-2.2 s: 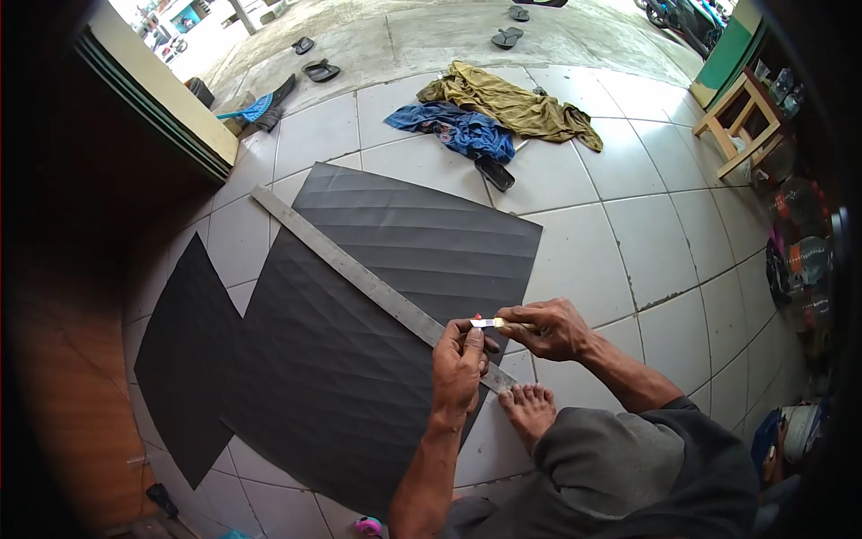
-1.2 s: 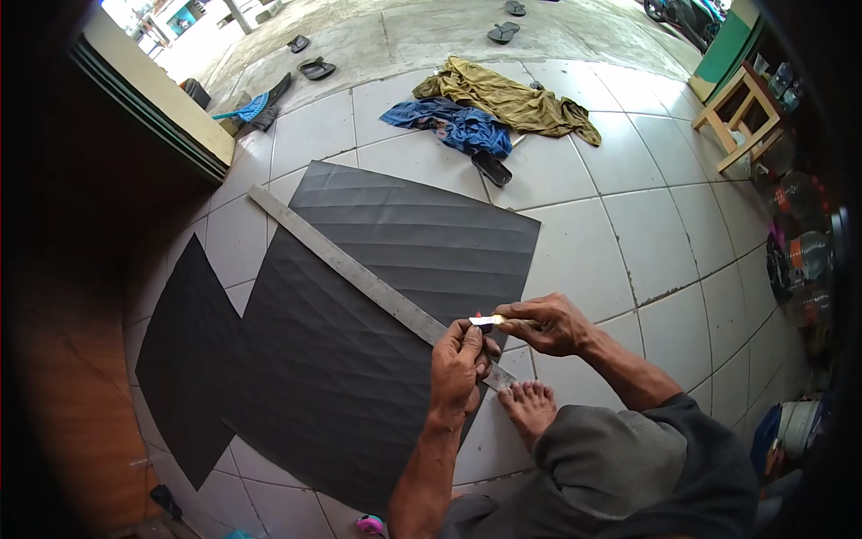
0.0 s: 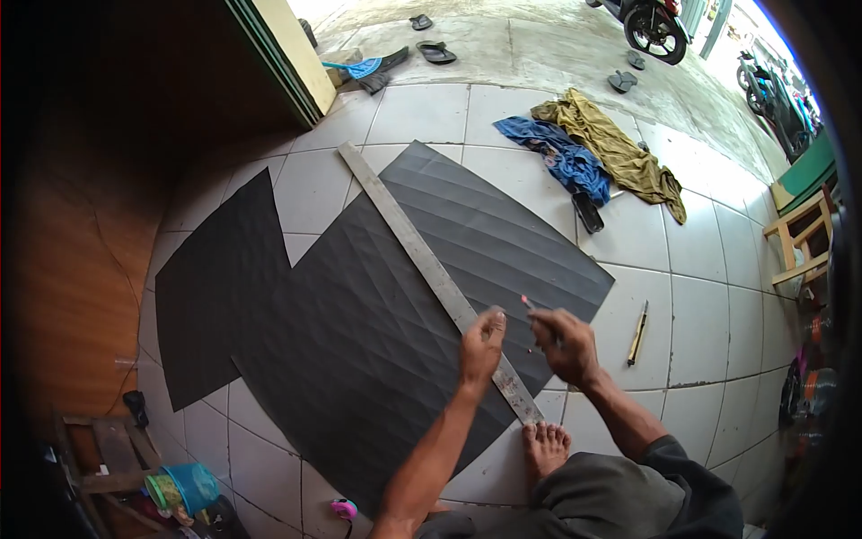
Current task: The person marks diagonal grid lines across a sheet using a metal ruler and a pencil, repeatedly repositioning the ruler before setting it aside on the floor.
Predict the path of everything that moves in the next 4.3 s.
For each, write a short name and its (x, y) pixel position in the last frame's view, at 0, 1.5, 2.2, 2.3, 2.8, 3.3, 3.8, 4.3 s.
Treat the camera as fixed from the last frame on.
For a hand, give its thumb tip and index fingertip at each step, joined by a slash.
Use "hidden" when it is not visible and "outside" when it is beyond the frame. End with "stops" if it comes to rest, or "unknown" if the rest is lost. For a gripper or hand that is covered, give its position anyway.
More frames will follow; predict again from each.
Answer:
long metal ruler: (435, 275) (444, 269) (454, 275) (452, 279) (456, 262) (455, 264) (452, 259) (444, 257)
dark pencil with red tip: (537, 313) (557, 373) (554, 361) (547, 361) (536, 360) stops
left hand: (501, 316)/(509, 314) (490, 294)/(463, 276) (427, 385)/(419, 361) (429, 384)/(421, 359) (446, 370)/(429, 347) (473, 332)/(462, 305) (486, 297)/(446, 278) (483, 299)/(458, 273)
right hand: (533, 334)/(528, 311) (536, 406)/(549, 377) (529, 383)/(543, 365) (517, 394)/(534, 365) (513, 390)/(530, 367) stops

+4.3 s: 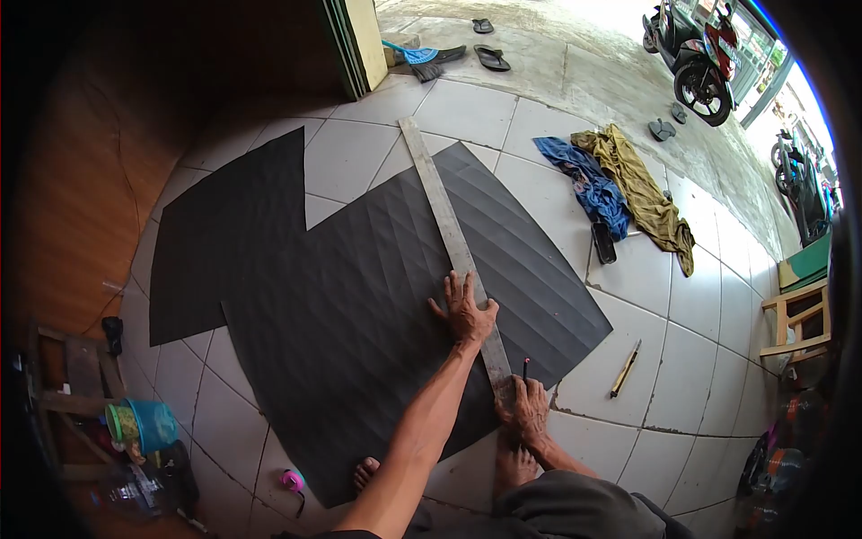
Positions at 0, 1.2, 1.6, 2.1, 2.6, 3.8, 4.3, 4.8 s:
dark pencil with red tip: (525, 373) (525, 373) (524, 372) (525, 372) (528, 372) (527, 371) (461, 186) (474, 242)
right hand: (499, 402)/(515, 375) (502, 405)/(516, 377) (504, 405)/(516, 376) (504, 404)/(517, 375) (503, 402)/(520, 373) (504, 403)/(520, 372) (453, 185)/(455, 179) (474, 248)/(477, 249)

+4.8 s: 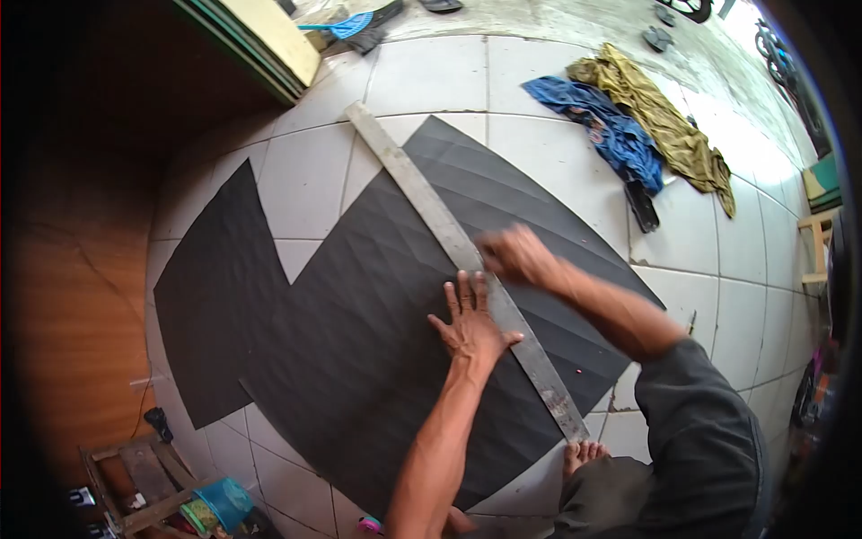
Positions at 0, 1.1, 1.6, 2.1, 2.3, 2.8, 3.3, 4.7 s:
long metal ruler: (470, 263) (470, 263) (481, 278) (500, 271) (510, 278) (501, 287) (488, 271) (490, 274)
dark pencil with red tip: (488, 249) (525, 309) (564, 333) (599, 354) hidden hidden hidden hidden
left hand: (521, 338)/(477, 273) (517, 336)/(475, 272) (498, 384)/(479, 359) (466, 429)/(457, 406) (492, 404)/(479, 380) (503, 384)/(487, 359) (534, 316)/(479, 281) (535, 321)/(486, 283)
right hand: (489, 258)/(494, 256) (519, 316)/(529, 309) (542, 402)/(565, 381) (586, 363)/(589, 341) (561, 388)/(577, 354) (545, 397)/(563, 368) (542, 402)/(558, 373) (545, 404)/(560, 372)

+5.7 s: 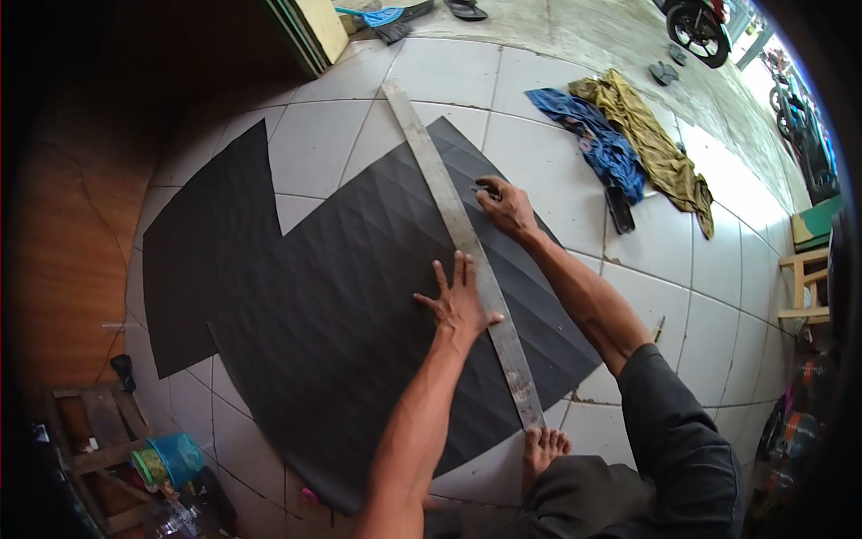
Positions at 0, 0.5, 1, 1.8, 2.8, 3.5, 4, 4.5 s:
long metal ruler: (469, 249) (469, 249) (469, 249) (469, 249) (469, 249) (495, 256) (510, 261) (493, 257)
dark pencil with red tip: (486, 191) (432, 124) (550, 410) (465, 187) (459, 183) (558, 378) (575, 362) (553, 367)
right hand: (480, 189)/(478, 183) (425, 126)/(426, 123) (545, 416)/(547, 408) (457, 192)/(468, 193) (449, 184)/(462, 185) (525, 405)/(547, 379) (542, 388)/(563, 364) (519, 399)/(539, 374)

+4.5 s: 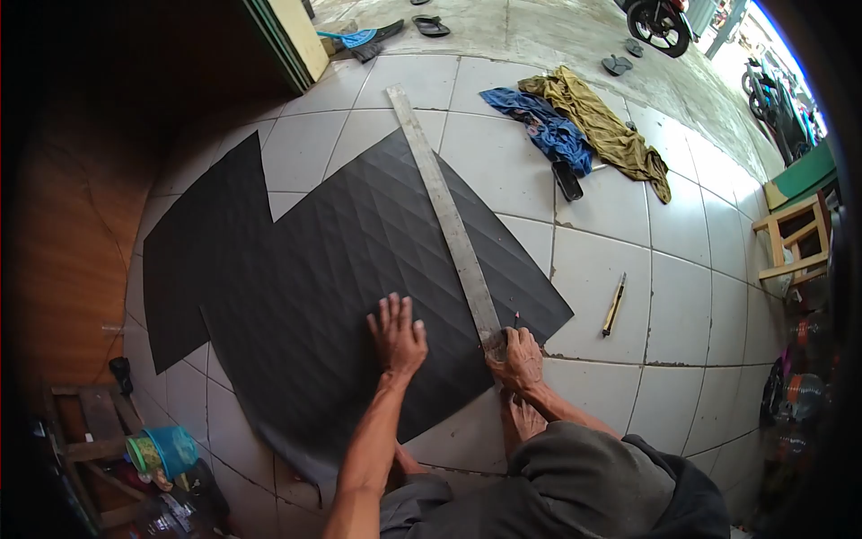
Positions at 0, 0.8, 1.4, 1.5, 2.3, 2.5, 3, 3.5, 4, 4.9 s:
long metal ruler: (455, 232) (445, 224) (443, 224) (444, 225) (437, 216) stops
dark pencil with red tip: (517, 323) (514, 316) (512, 317) (512, 317) (427, 147) (416, 127) (512, 327) (429, 153) (527, 365) (519, 360)
left hand: (417, 323)/(404, 299) (462, 276)/(443, 249) unknown
right hand: (488, 356)/(505, 331) (488, 353)/(502, 323) (489, 353)/(503, 323) (488, 354)/(502, 323) (418, 145)/(422, 144) (406, 128)/(409, 127) (501, 326)/(503, 321) (417, 158)/(430, 161) (512, 359)/(525, 361) (511, 356)/(519, 355)

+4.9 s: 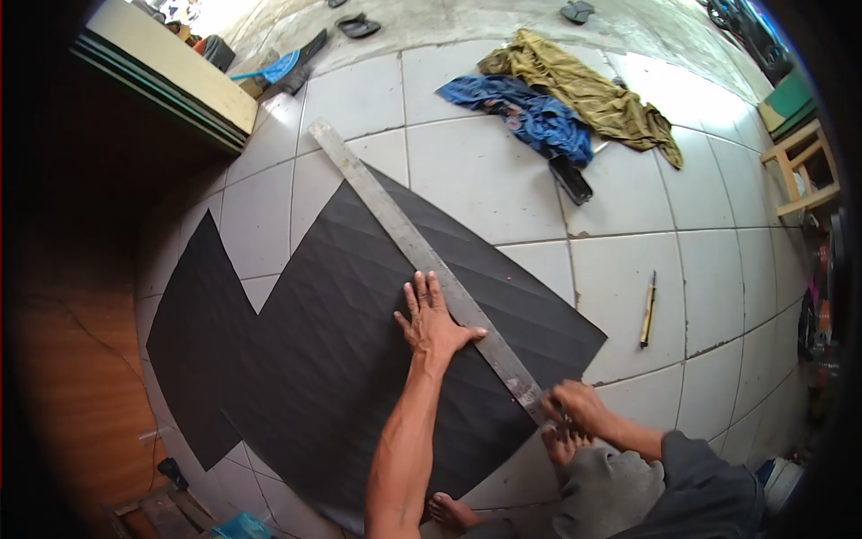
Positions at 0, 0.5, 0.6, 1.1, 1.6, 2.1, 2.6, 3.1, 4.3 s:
long metal ruler: (432, 269) (473, 247) (481, 250) (463, 269) (455, 271) (453, 268) (452, 269) (449, 265) (452, 272)
dark pencil with red tip: (558, 407) (557, 361) (562, 358) (550, 372) (546, 375) (541, 390) (536, 378) (539, 377) (452, 238)
left hand: (483, 334)/(427, 273) (475, 299)/(441, 273) (453, 333)/(424, 310) (438, 358)/(419, 333) (464, 337)/(440, 310) (473, 323)/(450, 294) (471, 326)/(455, 293) (488, 298)/(440, 276) (494, 334)/(447, 276)
right hand: (548, 406)/(556, 401) (534, 394)/(547, 367) (539, 387)/(552, 360) (531, 404)/(542, 372) (531, 407)/(539, 374) (530, 399)/(540, 372) (524, 394)/(535, 363) (527, 398)/(536, 367) (444, 245)/(450, 242)

